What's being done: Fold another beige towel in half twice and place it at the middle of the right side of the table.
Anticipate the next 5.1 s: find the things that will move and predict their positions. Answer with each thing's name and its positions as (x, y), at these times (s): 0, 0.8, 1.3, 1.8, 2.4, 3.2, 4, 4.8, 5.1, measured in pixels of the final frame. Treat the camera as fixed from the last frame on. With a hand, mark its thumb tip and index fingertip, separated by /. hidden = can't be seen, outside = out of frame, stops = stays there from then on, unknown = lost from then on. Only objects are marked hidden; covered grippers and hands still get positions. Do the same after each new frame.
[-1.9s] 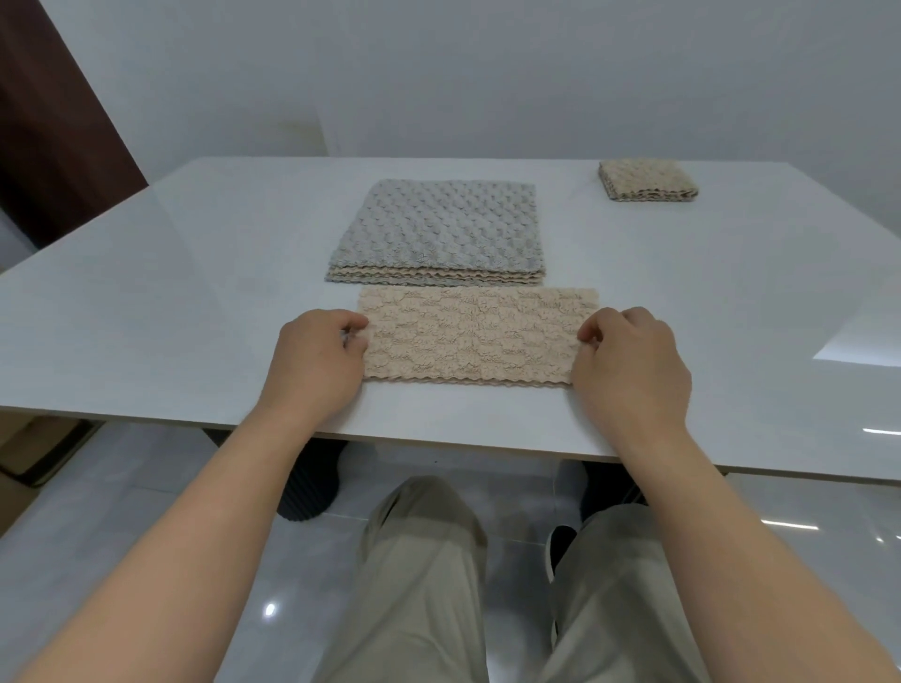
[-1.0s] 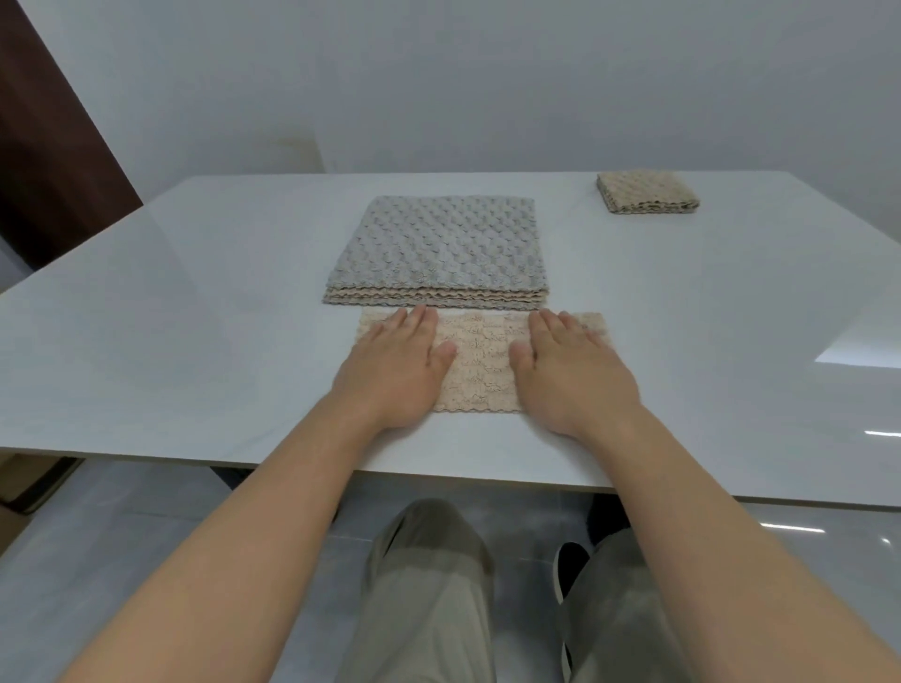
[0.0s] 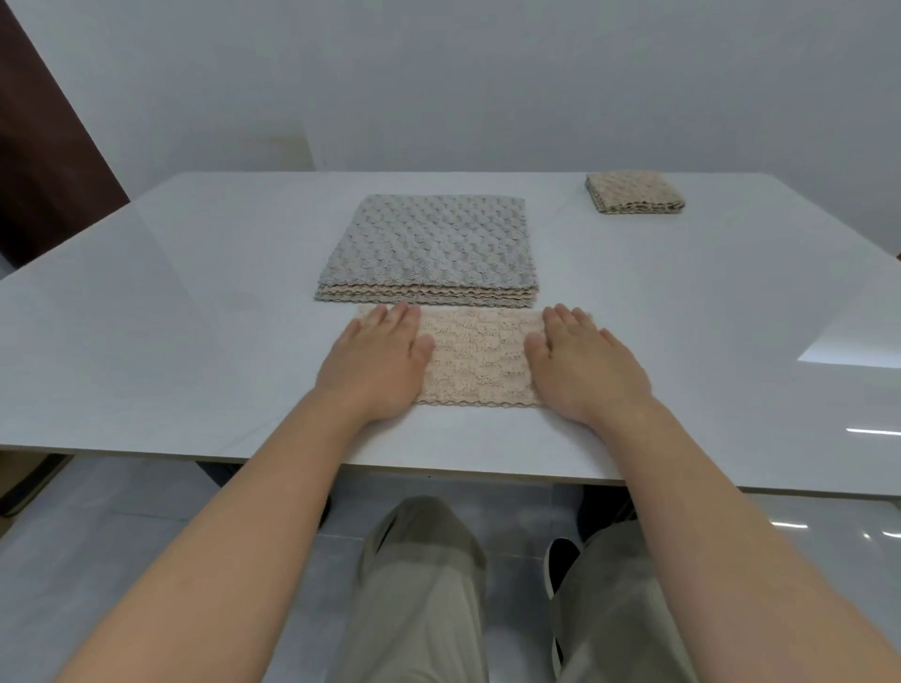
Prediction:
beige checker-textured towel: (476, 356) (490, 354) (500, 354) (546, 356) (552, 367) (485, 342) (470, 358) (456, 368) (468, 331)
left hand: (425, 332)/(413, 300) (499, 356)/(482, 291) (515, 385)/(488, 310) (581, 373)/(536, 300) (541, 361)/(550, 349) (448, 307)/(444, 307) (418, 319)/(410, 322) (415, 326)/(419, 319) (429, 254)/(430, 242)
right hand: (538, 333)/(553, 304) (580, 307)/(612, 327) (583, 295)/(594, 303) (595, 247)/(633, 265) (563, 283)/(600, 269) (476, 398)/(457, 362) (450, 418)/(426, 411) (468, 335)/(462, 309) (510, 279)/(515, 274)

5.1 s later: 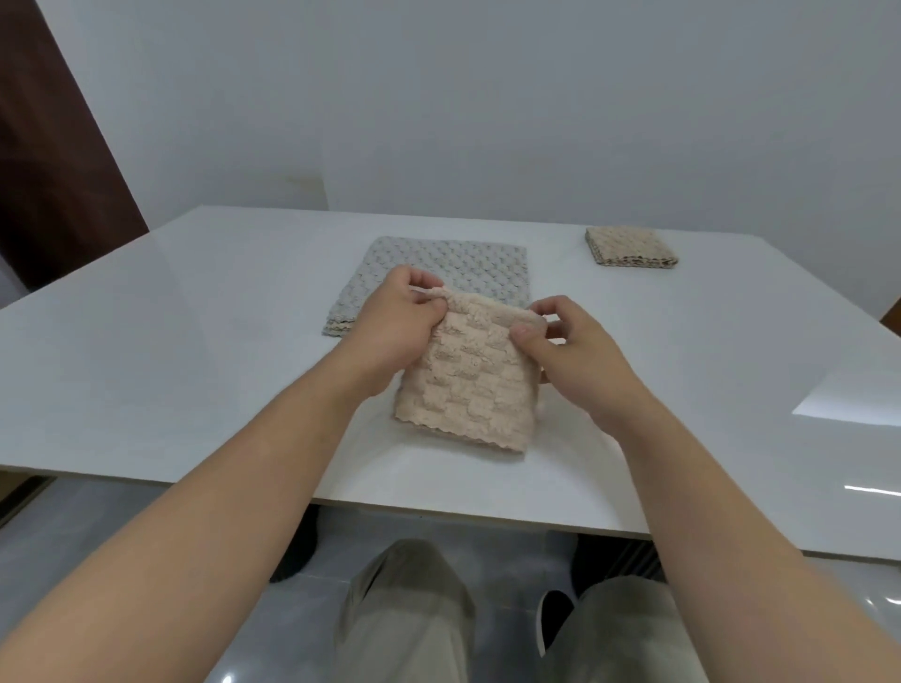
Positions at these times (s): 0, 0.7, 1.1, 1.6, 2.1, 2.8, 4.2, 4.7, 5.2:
beige checker-textured towel: (472, 370) (472, 326) (468, 339) (485, 324) (484, 330) (493, 303) (515, 293) (517, 301) (517, 294)
left hand: (438, 296)/(440, 285) (439, 274)/(464, 280) (447, 298)/(467, 304) (472, 308)/(485, 304) (465, 280)/(476, 269) (478, 279)/(475, 251) (507, 319)/(506, 284) (509, 319)/(512, 282) (498, 303)/(498, 282)
right hand: (513, 323)/(519, 319) (519, 297)/(517, 316) (525, 289)/(514, 303) (546, 264)/(525, 273) (539, 275)/(526, 294) (547, 267)/(540, 285) (557, 296)/(565, 282) (558, 306)/(554, 284) (567, 310)/(547, 273)

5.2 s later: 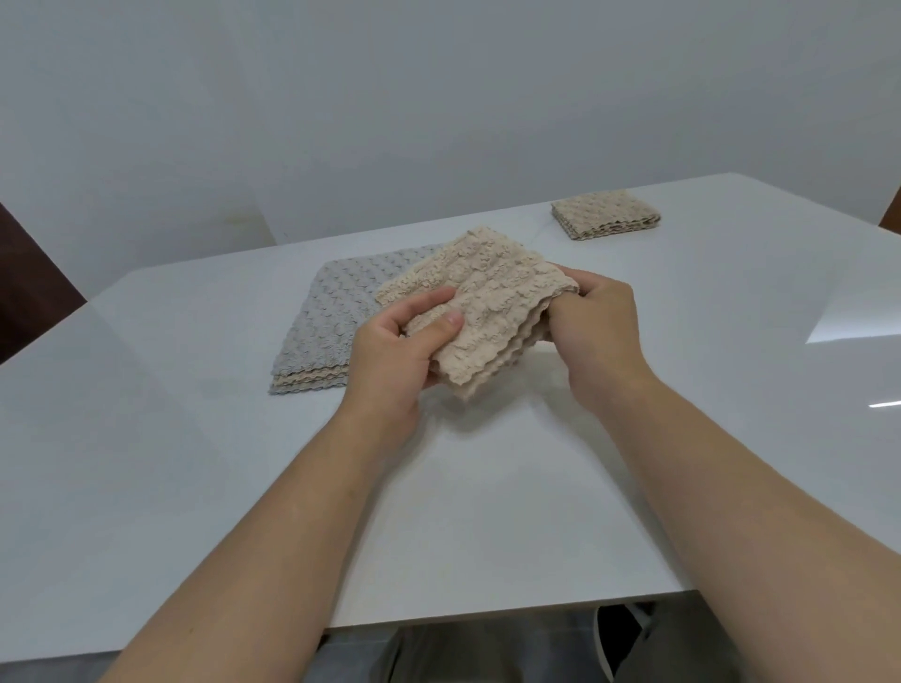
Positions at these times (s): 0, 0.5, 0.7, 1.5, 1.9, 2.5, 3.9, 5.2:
beige checker-textured towel: (481, 303) (459, 300) (456, 305) (462, 325) (468, 326) (473, 342) (704, 320) (731, 308)
left hand: (461, 319)/(456, 293) (417, 324)/(420, 283) (412, 321)/(416, 281) (442, 317)/(440, 290) (454, 330)/(441, 281) (452, 303)/(382, 277) (639, 267)/(622, 282) (696, 272)/(705, 265)
right hand: (546, 309)/(513, 270) (510, 308)/(488, 270) (522, 323)/(509, 248) (518, 258)/(522, 305) (513, 298)/(498, 273) (510, 290)/(499, 311) (739, 271)/(734, 269) (746, 230)/(736, 211)

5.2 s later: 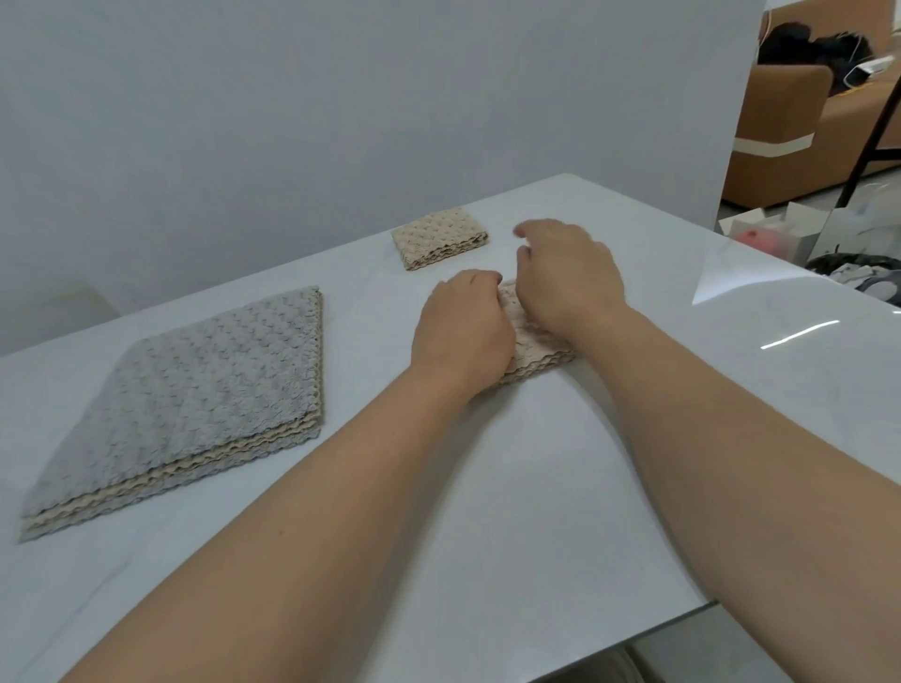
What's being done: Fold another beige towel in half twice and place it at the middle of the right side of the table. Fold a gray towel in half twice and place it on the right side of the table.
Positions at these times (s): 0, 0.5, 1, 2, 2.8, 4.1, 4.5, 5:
beige checker-textured towel: (524, 335) (506, 341) (480, 342) stops
gray textured towel: (200, 393) (200, 393) (200, 393) (234, 376) (218, 388) (213, 390) (264, 433) (271, 457)
left hand: (485, 303)/(500, 290) (477, 324)/(454, 301) (378, 318)/(379, 298) (96, 417)/(102, 414) (88, 413)/(62, 371) (90, 443)/(78, 388) (142, 437)/(138, 428) (158, 441)/(160, 424)
right hand: (529, 250)/(524, 229) (508, 297)/(500, 290) (462, 282)/(456, 278) (293, 339)/(313, 359) (293, 343)/(272, 339) (247, 307)/(257, 308) (294, 377)/(317, 381) (305, 349)/(342, 334)

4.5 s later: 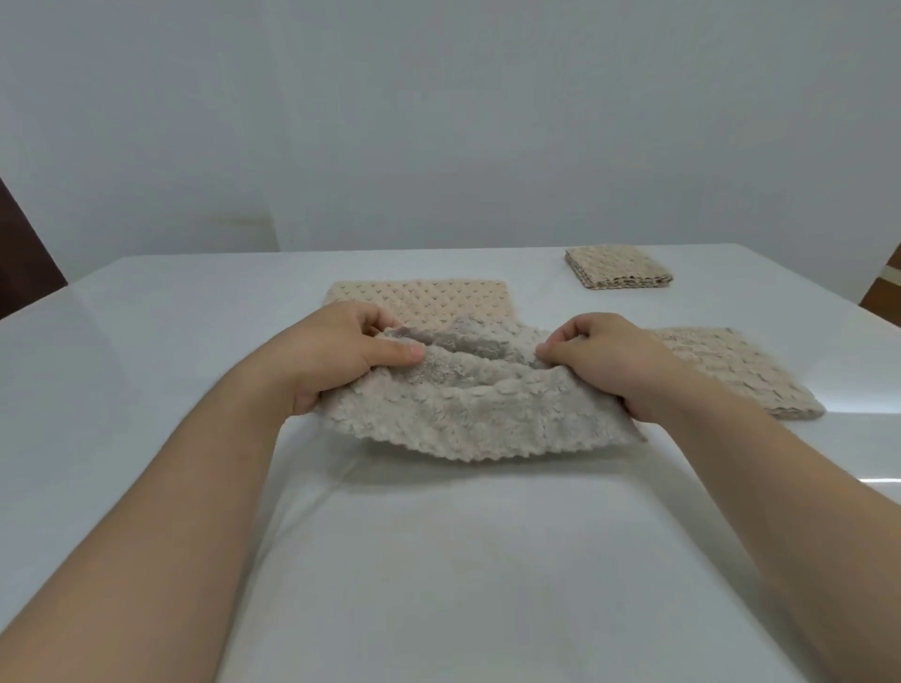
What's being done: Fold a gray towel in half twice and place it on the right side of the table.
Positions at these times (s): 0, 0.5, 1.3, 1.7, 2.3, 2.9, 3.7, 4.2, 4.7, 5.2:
gray textured towel: (472, 390) (466, 413) (460, 384) (462, 392) (456, 405) (453, 410) (456, 421) stops
left hand: (423, 358)/(408, 349) (422, 366)/(425, 352) (343, 314)/(334, 322) (354, 320)/(360, 327) (374, 325)/(364, 341) (340, 394)/(359, 360) (327, 460)/(356, 423) (323, 465)/(347, 429) (337, 469)/(339, 431) (390, 348)/(390, 354)
right hand: (538, 349)/(550, 360) (548, 329)/(566, 326) (589, 336)/(586, 286) (552, 338)/(572, 294) (561, 353)/(553, 353) (571, 353)/(562, 376) (566, 415)/(563, 436) (575, 432)/(564, 445) (586, 449)/(564, 449) (552, 383)/(528, 382)

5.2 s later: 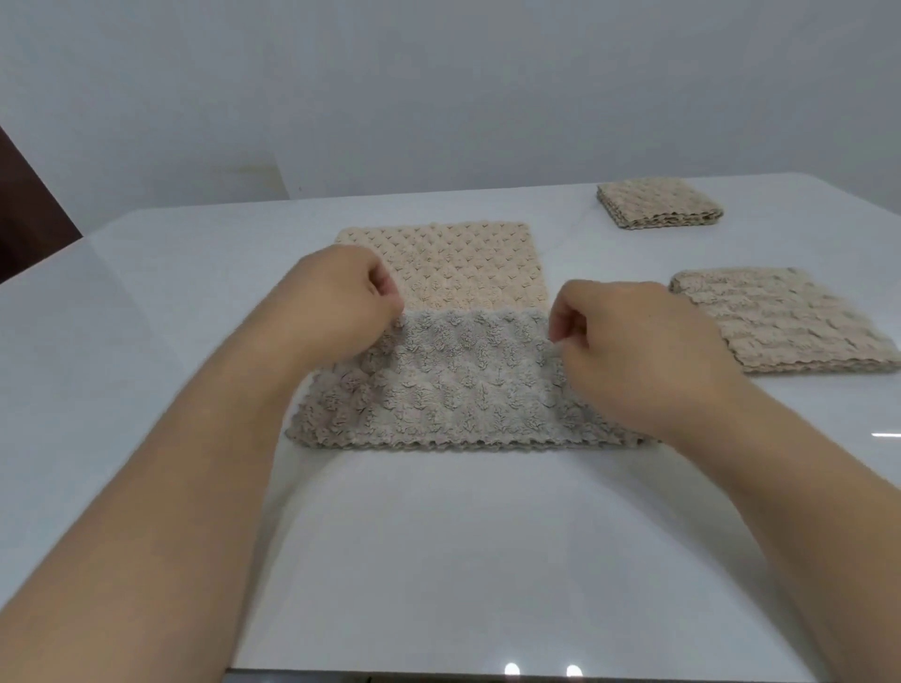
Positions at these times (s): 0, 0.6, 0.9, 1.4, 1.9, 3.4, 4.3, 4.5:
gray textured towel: (472, 379) (474, 380) (473, 377) (474, 382) (473, 370) (489, 323) (515, 273) (546, 265)
left hand: (395, 295)/(396, 302) (470, 324)/(454, 288) (418, 311)/(382, 286) (377, 326)/(375, 316) (374, 293)/(359, 285) (325, 242)/(329, 269) (338, 173)/(345, 233) (440, 133)/(436, 188)
right hand: (579, 331)/(552, 331) (489, 344)/(507, 302) (522, 328)/(562, 301) (579, 321)/(573, 318) (587, 312)/(579, 316) (646, 225)/(637, 257) (703, 166)/(679, 222) (684, 167)/(656, 208)

